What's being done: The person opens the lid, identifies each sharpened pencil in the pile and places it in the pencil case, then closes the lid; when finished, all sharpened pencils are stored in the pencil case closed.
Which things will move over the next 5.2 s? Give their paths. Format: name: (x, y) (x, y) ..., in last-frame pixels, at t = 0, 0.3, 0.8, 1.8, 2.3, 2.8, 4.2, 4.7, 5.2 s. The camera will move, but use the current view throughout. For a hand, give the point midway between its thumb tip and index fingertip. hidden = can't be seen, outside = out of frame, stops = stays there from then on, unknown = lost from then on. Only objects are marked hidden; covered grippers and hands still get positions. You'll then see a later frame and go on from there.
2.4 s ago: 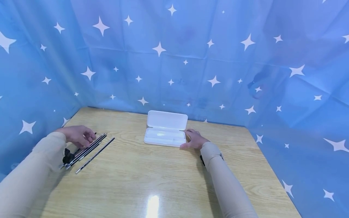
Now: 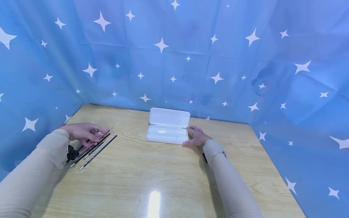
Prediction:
red pencil: (94, 143) (96, 141) (103, 135) (122, 125) (132, 118) (138, 112) (151, 117) (155, 116) (155, 119)
left hand: (106, 138) (108, 135) (114, 128) (130, 117) (139, 111) (144, 107) (158, 111) (160, 111) (163, 113)

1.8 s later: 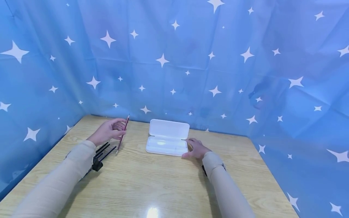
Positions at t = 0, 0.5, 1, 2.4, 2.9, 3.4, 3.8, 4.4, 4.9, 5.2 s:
red pencil: (123, 134) (132, 128) (139, 122) (151, 127) (154, 126) (155, 129) (160, 130) (167, 134) (169, 138) (171, 139)
left hand: (131, 127) (140, 121) (144, 117) (158, 121) (160, 121) (163, 123) (168, 126) (173, 134) (175, 139) (176, 142)

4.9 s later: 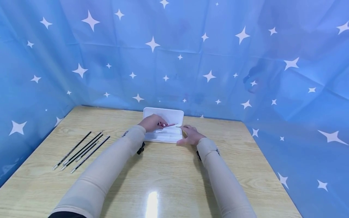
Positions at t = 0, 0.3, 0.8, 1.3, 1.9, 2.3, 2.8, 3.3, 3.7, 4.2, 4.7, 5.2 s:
left hand: (169, 128) (170, 130) (164, 127) (140, 121) (117, 120) (104, 123) (92, 133) (89, 141) (89, 143) (88, 141) stops

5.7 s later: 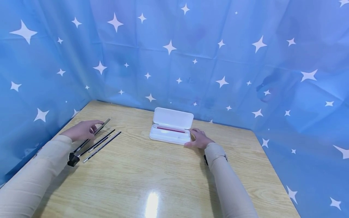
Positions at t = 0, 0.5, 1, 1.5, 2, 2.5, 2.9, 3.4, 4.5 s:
long black pencil: (94, 134) (96, 127) (98, 122) (97, 120) (98, 120) (101, 116) (106, 113) (115, 114) (130, 113)
left hand: (102, 130) (102, 124) (103, 119) (102, 118) (103, 117) (106, 113) (110, 111) (120, 110) (135, 109)

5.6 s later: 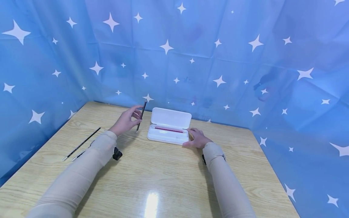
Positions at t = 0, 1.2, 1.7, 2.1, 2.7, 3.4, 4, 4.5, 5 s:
long black pencil: (141, 116) (151, 113) (156, 113) (158, 115) (164, 118) (171, 127) (168, 133) stops
left hand: (146, 114) (156, 110) (161, 111) (163, 114) (170, 117) (176, 127) (165, 121) (144, 119) (123, 123)

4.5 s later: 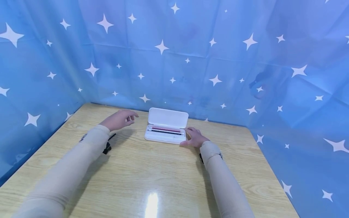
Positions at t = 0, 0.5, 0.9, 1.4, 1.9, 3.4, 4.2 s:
short dark pencil: (94, 146) (94, 146) (94, 146) (94, 146) (94, 145) (95, 137) (106, 130)
left hand: (140, 120) (120, 124) (110, 132) (106, 141) (102, 145) (107, 132) (115, 126)

